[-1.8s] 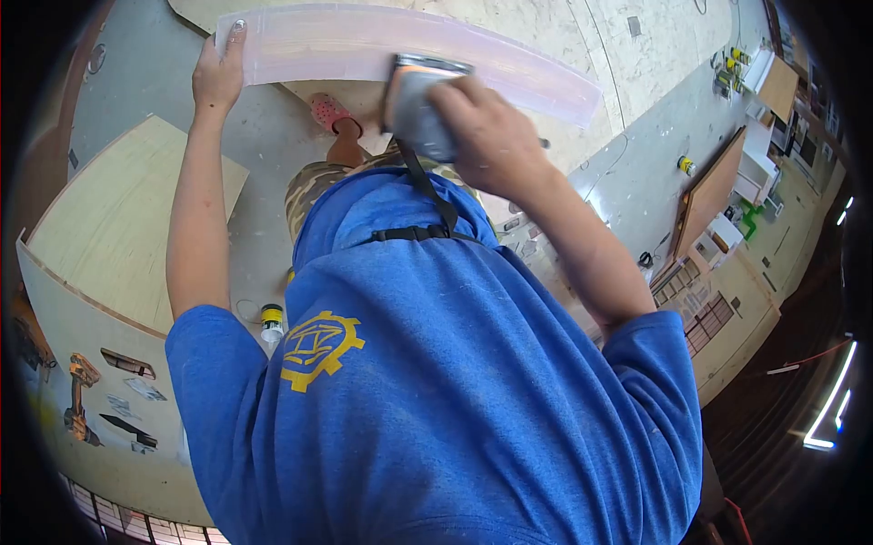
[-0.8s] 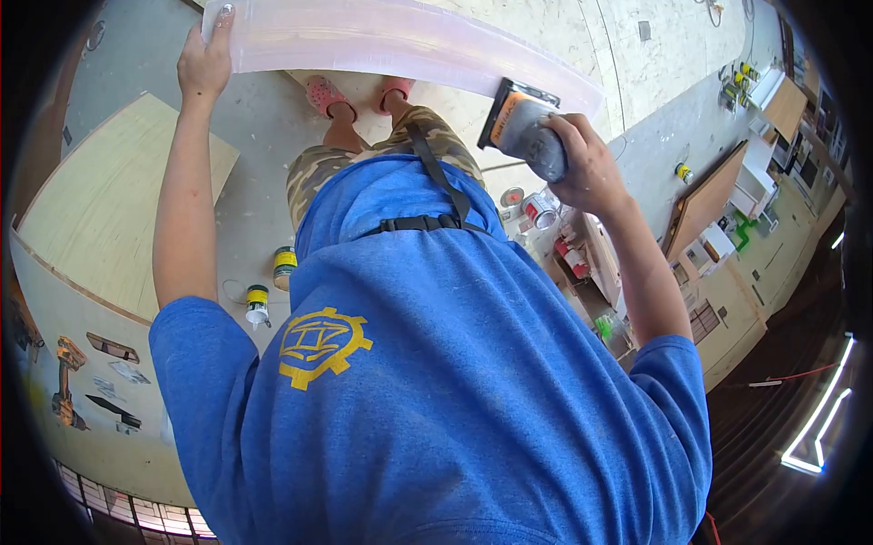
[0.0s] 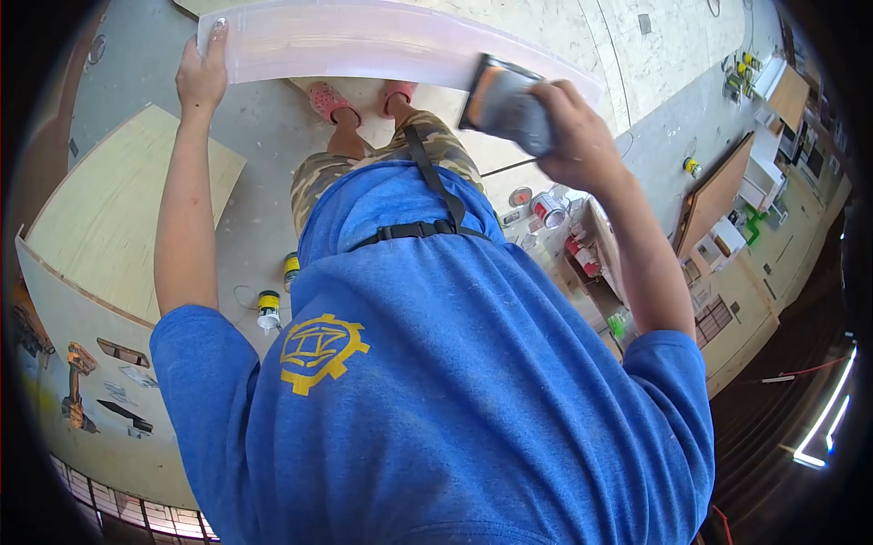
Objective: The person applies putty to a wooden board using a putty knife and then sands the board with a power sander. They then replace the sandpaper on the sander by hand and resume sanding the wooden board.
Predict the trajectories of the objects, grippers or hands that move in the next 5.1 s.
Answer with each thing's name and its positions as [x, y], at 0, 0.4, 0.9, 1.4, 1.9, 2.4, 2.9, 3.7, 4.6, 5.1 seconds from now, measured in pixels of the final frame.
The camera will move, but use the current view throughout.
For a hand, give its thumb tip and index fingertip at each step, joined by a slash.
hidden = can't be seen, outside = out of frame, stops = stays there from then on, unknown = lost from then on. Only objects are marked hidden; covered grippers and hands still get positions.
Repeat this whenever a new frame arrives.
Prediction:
gray and orange power sander: [507, 105] [380, 78] [468, 107] [422, 114] [228, 97] [216, 110] [203, 121] [249, 96] [478, 122] [459, 142]
putty-coated wooden board unit: [402, 42] [377, 20] [410, 41] [358, 42] [295, 16] [325, 14] [278, 28] [329, 17] [385, 44] [403, 47]
left hand: [222, 22]/[211, 32] [223, 20]/[212, 32] [223, 21]/[213, 33] [196, 51]/[205, 40] [203, 26]/[237, 15] [259, 71]/[239, 12] [177, 7]/[219, 21] [257, 54]/[239, 16] [164, 80]/[164, 68] [238, 26]/[192, 25]
right hand: [546, 139]/[534, 95] [433, 111]/[396, 55] [507, 142]/[486, 101] [471, 144]/[431, 99] [283, 105]/[219, 69] [260, 121]/[209, 94] [246, 137]/[197, 109] [292, 126]/[247, 75] [512, 161]/[497, 111] [486, 174]/[461, 133]

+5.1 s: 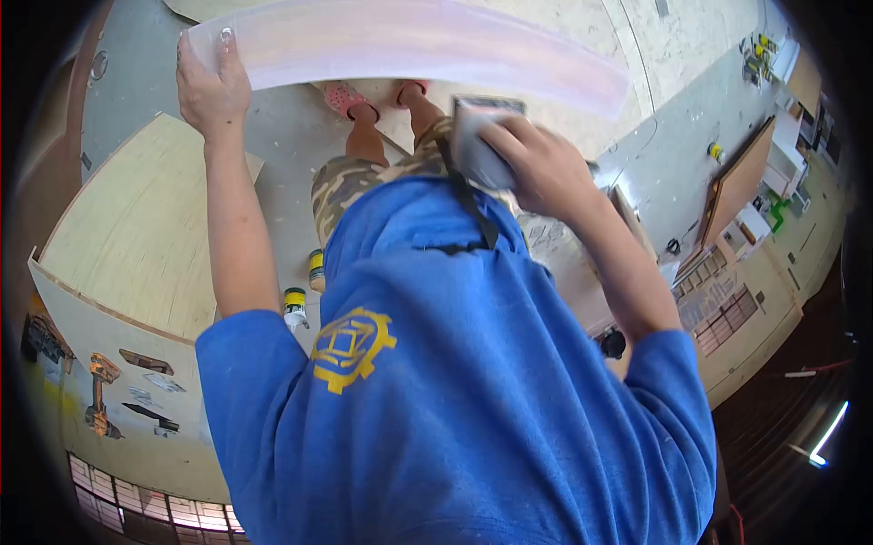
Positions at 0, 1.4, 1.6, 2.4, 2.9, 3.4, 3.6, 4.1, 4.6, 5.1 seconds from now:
gray and orange power sander: [484, 140] [471, 98] [399, 87] [574, 122] [572, 136] [628, 95] [590, 71] [643, 159] [522, 282] [503, 283]
putty-coated wooden board unit: [416, 40] [398, 34] [423, 21] [451, 49] [462, 48] [447, 45] [444, 39] [478, 45] [497, 50] [556, 106]
left hand: [232, 31]/[184, 36] [235, 33]/[187, 33] [230, 36]/[184, 39] [215, 48]/[173, 49] [216, 47]/[173, 46] [227, 41]/[178, 43] [225, 41]/[177, 43] [244, 15]/[207, 33] outside/[342, 15] outside
right hand: [515, 173]/[486, 131] [520, 144]/[482, 93] [444, 130]/[397, 75] [592, 172]/[595, 123] [581, 182]/[598, 134] [635, 127]/[667, 93] [600, 108]/[629, 65] [637, 177]/[664, 169] [522, 292]/[535, 287] [503, 294]/[515, 285]

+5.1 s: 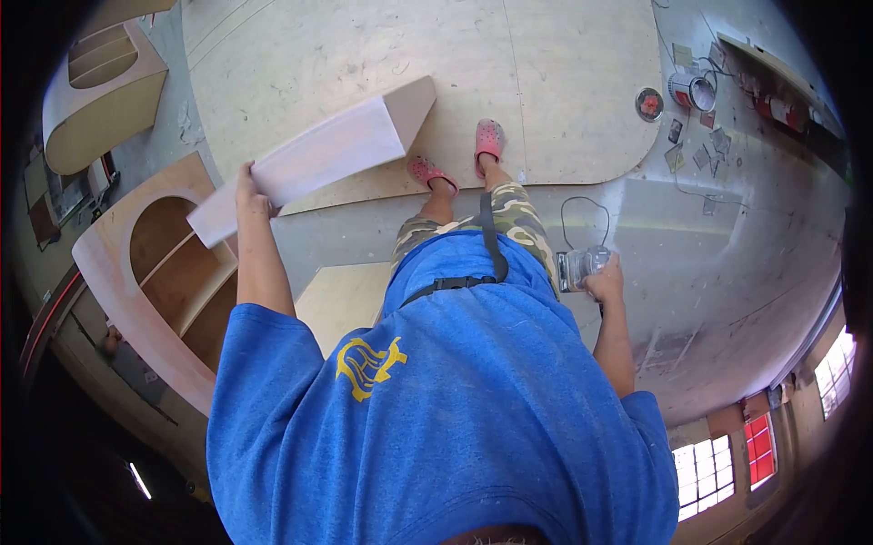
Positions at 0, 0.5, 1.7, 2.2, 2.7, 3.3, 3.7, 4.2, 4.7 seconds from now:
gray and orange power sander: [582, 268] [601, 244] [515, 125] [491, 108] [527, 120] [538, 123] [512, 129] [488, 166] [414, 133]
putty-coated wooden board unit: [316, 157] [301, 88] [371, 56] [381, 59] [387, 60] [393, 62] [381, 68] [363, 77] [390, 66]
left hand: [252, 160]/[260, 174] [276, 98]/[225, 58] [374, 77]/[423, 45] [377, 76]/[426, 42] unknown
right hand: [584, 283]/[608, 261] [599, 267]/[630, 238] [534, 160]/[561, 106] [508, 150]/[541, 93] [529, 155]/[574, 114] [554, 177]/[566, 118] [543, 178]/[529, 117] [521, 209]/[504, 154] [449, 172]/[415, 124]

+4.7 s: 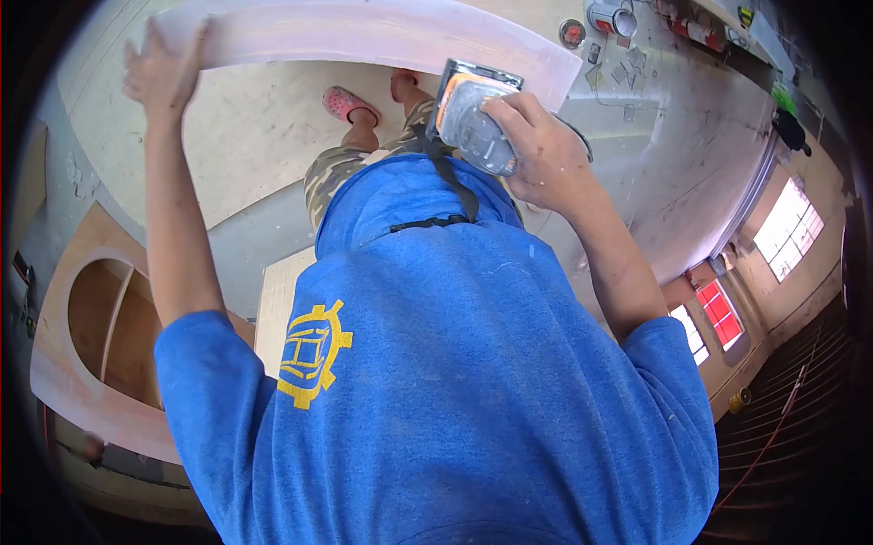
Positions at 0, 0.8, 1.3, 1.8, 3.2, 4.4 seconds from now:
gray and orange power sander: [475, 116] [537, 115] [454, 79] [254, 71] [554, 121] [437, 85]
putty-coated wooden board unit: [375, 30] [386, 14] [381, 18] [257, 49] [413, 26] [308, 37]
left hand: [211, 27]/[154, 15] [204, 2]/[155, 14] [200, 7]/[152, 18] [197, 8]/[160, 10] outside [185, 27]/[133, 44]
right hand: [514, 154]/[489, 110] [564, 148]/[558, 101] [508, 105]/[463, 57] [281, 83]/[230, 37] [587, 154]/[576, 109] [497, 114]/[460, 54]

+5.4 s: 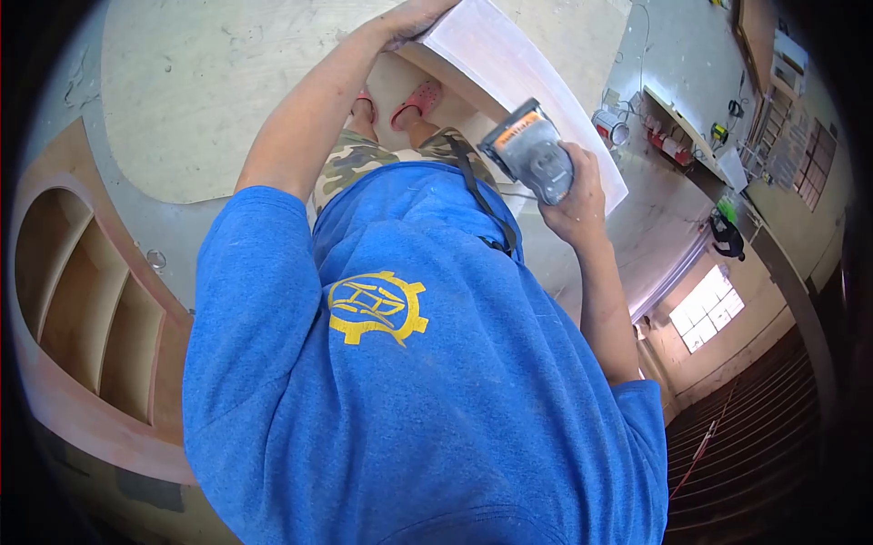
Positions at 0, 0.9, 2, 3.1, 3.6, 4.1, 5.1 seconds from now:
gray and orange power sander: [528, 150] [506, 115] [485, 65] [541, 121] [523, 91] [535, 83] [581, 159]
putty-coated wooden board unit: [518, 75] [510, 59] [531, 78] [560, 112] [535, 88] [465, 50] [536, 106]
left hand: outside outside outside [504, 27]/[479, 22] [502, 12]/[486, 25] outside/[482, 12] [522, 51]/[501, 34]
right hand: [543, 186]/[557, 138] [521, 148]/[530, 87] [512, 105]/[522, 43] [527, 130]/[594, 160] [498, 102]/[576, 133] [502, 100]/[580, 120] [573, 172]/[627, 197]

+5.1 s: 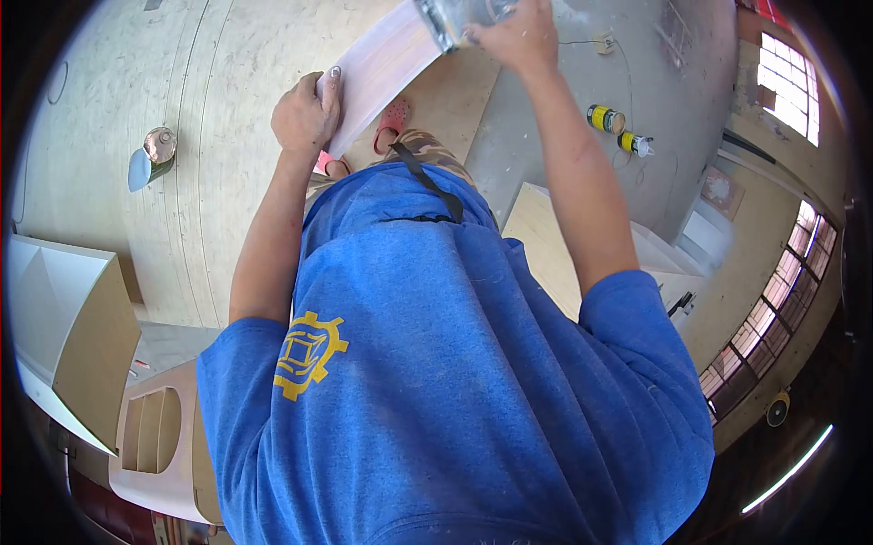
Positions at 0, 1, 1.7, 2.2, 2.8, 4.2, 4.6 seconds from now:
gray and orange power sander: [461, 18] [441, 26] outside outside [502, 14] outside outside
putty-coated wooden board unit: [398, 48] [411, 27] [438, 16] [449, 8] [438, 15] outside outside
left hand: [334, 73]/[321, 79] [328, 77]/[321, 78] [319, 80]/[311, 83] [378, 65]/[337, 47] [379, 64]/[342, 48] [369, 66]/[334, 49] [370, 65]/[335, 49]
right hand: [477, 28]/outside [450, 51]/outside outside outside [519, 38]/outside outside outside

